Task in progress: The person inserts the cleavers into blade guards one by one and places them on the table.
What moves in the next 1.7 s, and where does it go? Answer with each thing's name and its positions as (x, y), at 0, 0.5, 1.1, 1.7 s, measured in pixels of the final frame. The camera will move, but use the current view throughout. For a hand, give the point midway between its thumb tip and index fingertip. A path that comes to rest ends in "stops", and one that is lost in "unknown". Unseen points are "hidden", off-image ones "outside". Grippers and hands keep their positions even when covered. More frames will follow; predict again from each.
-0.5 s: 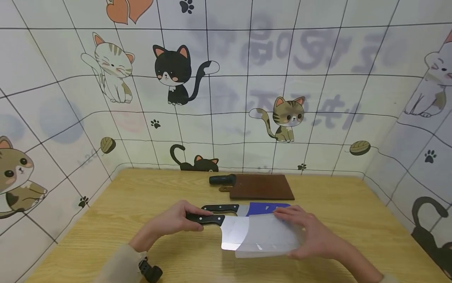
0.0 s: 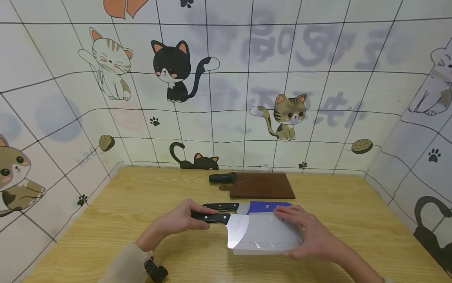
steel cleaver with black handle: (240, 228) (245, 228) (247, 233) (246, 247)
translucent white blade guard: (271, 233) (272, 233) (273, 240) (272, 255)
left hand: (216, 222) (223, 224) (229, 229) (225, 245)
right hand: (280, 233) (280, 234) (283, 241) (281, 255)

